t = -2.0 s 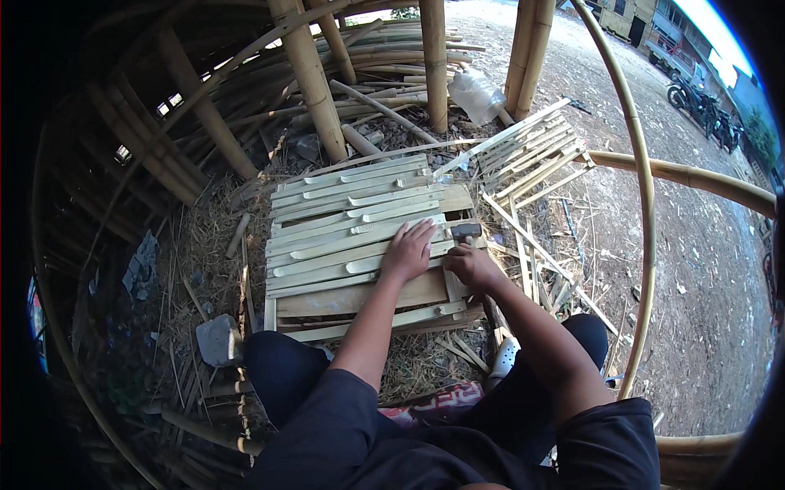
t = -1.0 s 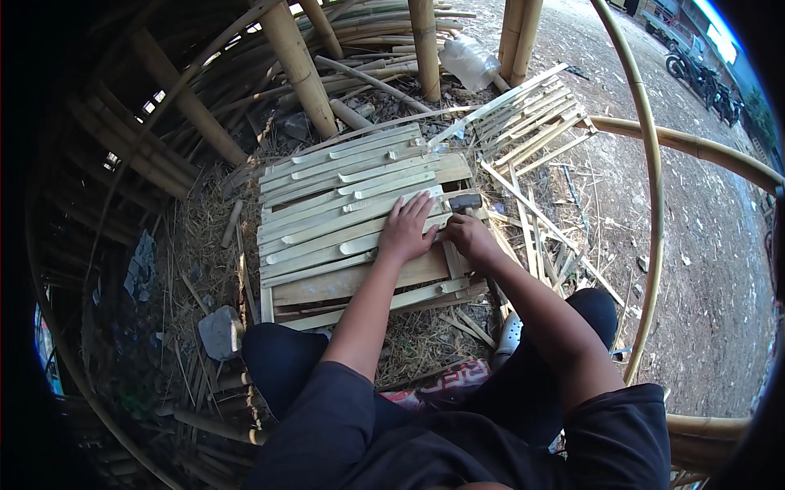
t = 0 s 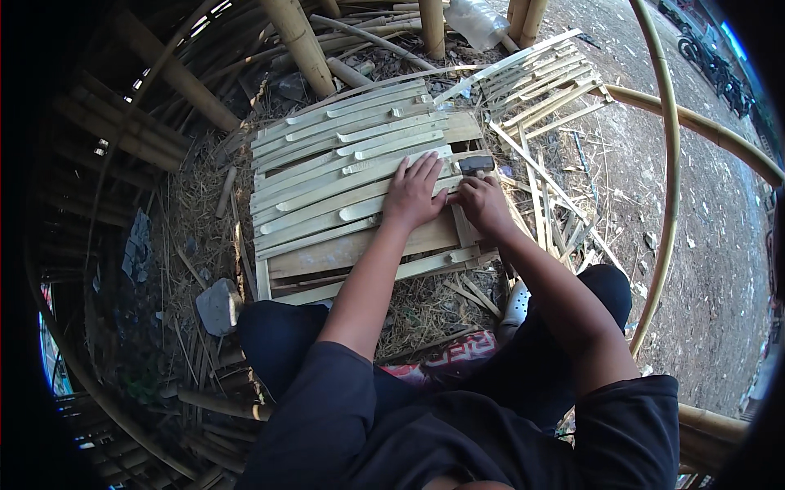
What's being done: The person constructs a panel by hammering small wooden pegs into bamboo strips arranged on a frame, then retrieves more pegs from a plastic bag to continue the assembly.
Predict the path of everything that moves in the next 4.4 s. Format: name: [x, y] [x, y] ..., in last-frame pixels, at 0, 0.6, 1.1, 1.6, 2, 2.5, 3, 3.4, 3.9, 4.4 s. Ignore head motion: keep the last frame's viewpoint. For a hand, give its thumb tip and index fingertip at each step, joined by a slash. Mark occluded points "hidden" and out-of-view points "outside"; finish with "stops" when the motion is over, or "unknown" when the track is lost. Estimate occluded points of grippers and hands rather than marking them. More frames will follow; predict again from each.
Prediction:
right hand: [452, 198]/[461, 195] [454, 207]/[455, 196] [461, 204]/[464, 204] [465, 203]/[464, 205] [456, 184]/[468, 186] [456, 180]/[466, 184] [457, 178]/[458, 182] [455, 184]/[458, 184] stops

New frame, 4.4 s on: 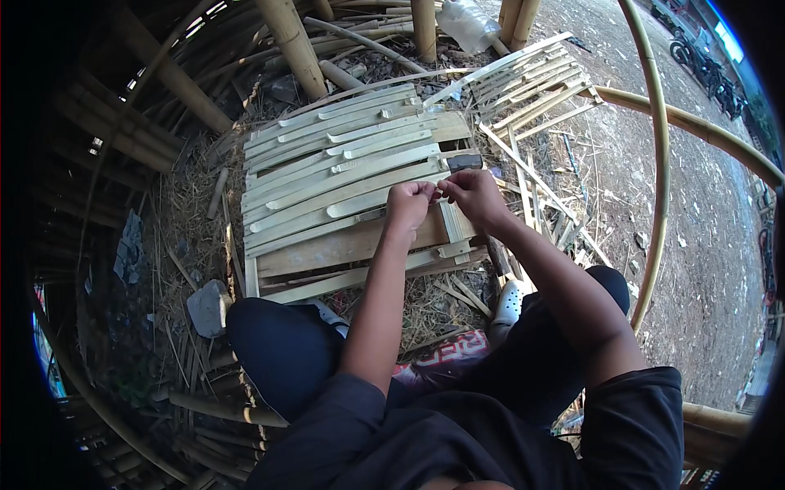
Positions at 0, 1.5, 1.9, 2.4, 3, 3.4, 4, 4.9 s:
left hand: [433, 183]/[438, 189] [432, 184]/[437, 191] [432, 183]/[436, 190] [437, 187]/[442, 195] [432, 202]/[444, 195] [435, 196]/[443, 193] [436, 201]/[445, 198] [434, 209]/[448, 200]
right hand: [440, 185]/[442, 191] [439, 187]/[443, 188] [443, 189]/[444, 191] [443, 194]/[444, 199] [447, 202]/[447, 203] [446, 199]/[449, 202] [446, 204]/[445, 206] [447, 207]/[448, 209]

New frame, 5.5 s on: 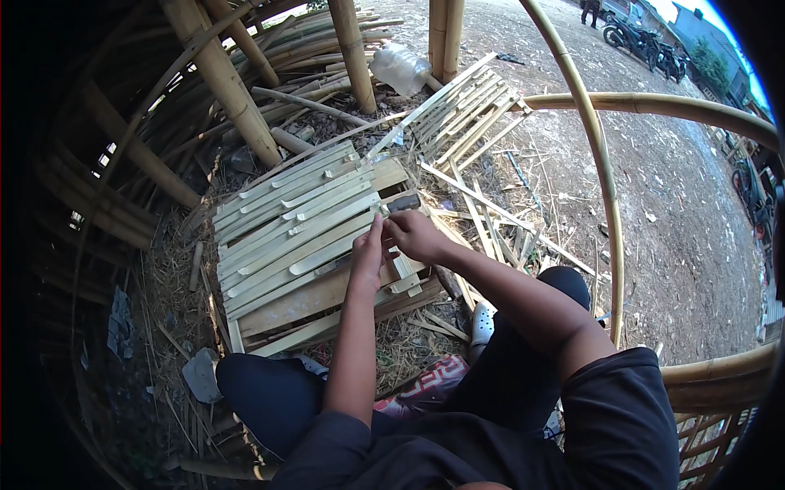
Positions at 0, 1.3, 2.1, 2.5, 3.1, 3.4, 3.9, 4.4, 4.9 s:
left hand: [378, 216]/[390, 224] [377, 216]/[388, 229] [375, 221]/[383, 231] [375, 220]/[382, 232] [371, 219]/[385, 229] [346, 198]/[374, 208] [359, 200]/[382, 211] [377, 217]/[381, 219] [376, 247]/[378, 235]
right hand: [384, 223]/[387, 232] [385, 227]/[395, 232] [378, 230]/[392, 240] [380, 233]/[396, 242] [384, 239]/[389, 241] [387, 218]/[389, 230] [392, 217]/[393, 220] [397, 217]/[401, 219] [399, 237]/[401, 232]

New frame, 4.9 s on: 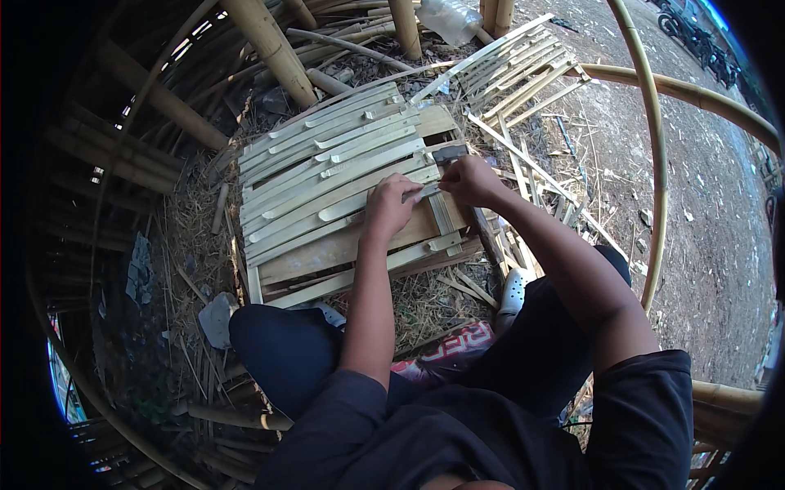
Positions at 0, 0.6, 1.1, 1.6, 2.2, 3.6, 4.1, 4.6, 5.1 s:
clear plastic bag: hidden hidden hidden hidden hidden [174, 236] [374, 185] [387, 244] [380, 216]
left hand: [416, 197]/[419, 185] [419, 198]/[420, 187] [430, 198]/[427, 193] [302, 105]/[279, 93] [229, 248]/[229, 243] [164, 252]/[170, 252] [345, 258]/[361, 233] [370, 218]/[368, 219] [374, 224]/[377, 206]
right hand: [442, 189]/[445, 184] [444, 186]/[444, 184] [432, 183]/[442, 180] [441, 167]/[453, 171] [428, 236]/[434, 233] [397, 283]/[405, 269] [435, 193]/[415, 189] [414, 218]/[415, 231] [400, 253]/[400, 237]

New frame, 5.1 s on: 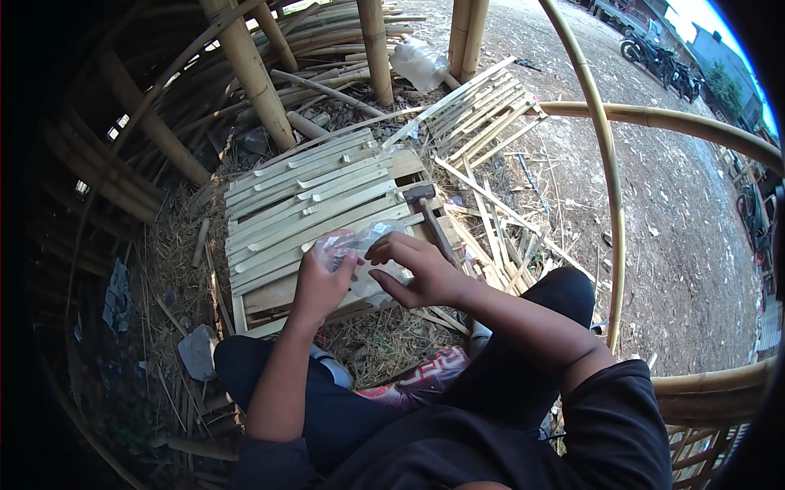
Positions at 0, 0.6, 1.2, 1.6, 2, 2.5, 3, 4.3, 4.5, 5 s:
clear plastic bag: [358, 246] [388, 248] [390, 242] [378, 238] [385, 234] [387, 242] [383, 242] [189, 271] [185, 305] [218, 321]
small straight nail: hidden hidden hidden hidden hidden hidden hidden [381, 246] [369, 261] [362, 275]
left hand: [354, 253]/[355, 238] [390, 285]/[399, 266] [387, 274]/[388, 256] [348, 255]/[345, 243] [363, 250]/[360, 240] [371, 254]/[365, 244] [381, 259]/[374, 253] [164, 277]/[152, 270] [162, 302]/[149, 295] [199, 327]/[189, 320]
right hand: [377, 275]/[377, 261] [392, 285]/[394, 280] [382, 278]/[388, 267] [385, 255]/[388, 244] [399, 246]/[386, 235] [401, 255]/[407, 254] [402, 249]/[404, 250] [379, 233]/[381, 246] [364, 251]/[370, 261] [356, 268]/[364, 275]

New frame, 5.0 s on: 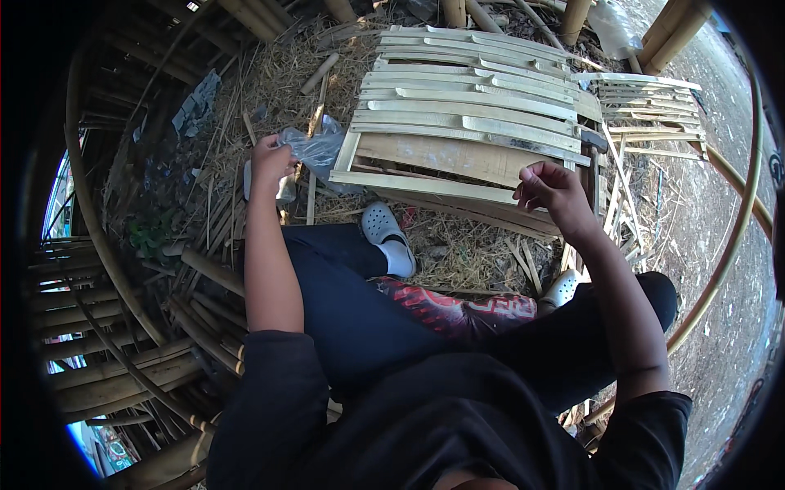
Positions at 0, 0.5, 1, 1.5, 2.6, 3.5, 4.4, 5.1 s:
wooden-handled hammer: [595, 169] [595, 169] [595, 169] [595, 169] [637, 208] [655, 174] [599, 165] [600, 163]
small straight nail: [522, 181] [514, 191] [539, 183] [537, 166] [564, 151] stops
left hand: [289, 148]/[279, 137] [450, 149]/[450, 141] [535, 196]/[534, 184] [538, 169]/[534, 163] [560, 151]/[559, 148] [563, 157]/[561, 153] stops
right hand: [523, 170]/[522, 181] [516, 176]/[514, 184] [544, 177]/[537, 188] [577, 194]/[592, 201] [621, 222]/[615, 241] [619, 203]/[623, 230] [599, 195]/[590, 234] [599, 194]/[596, 232]

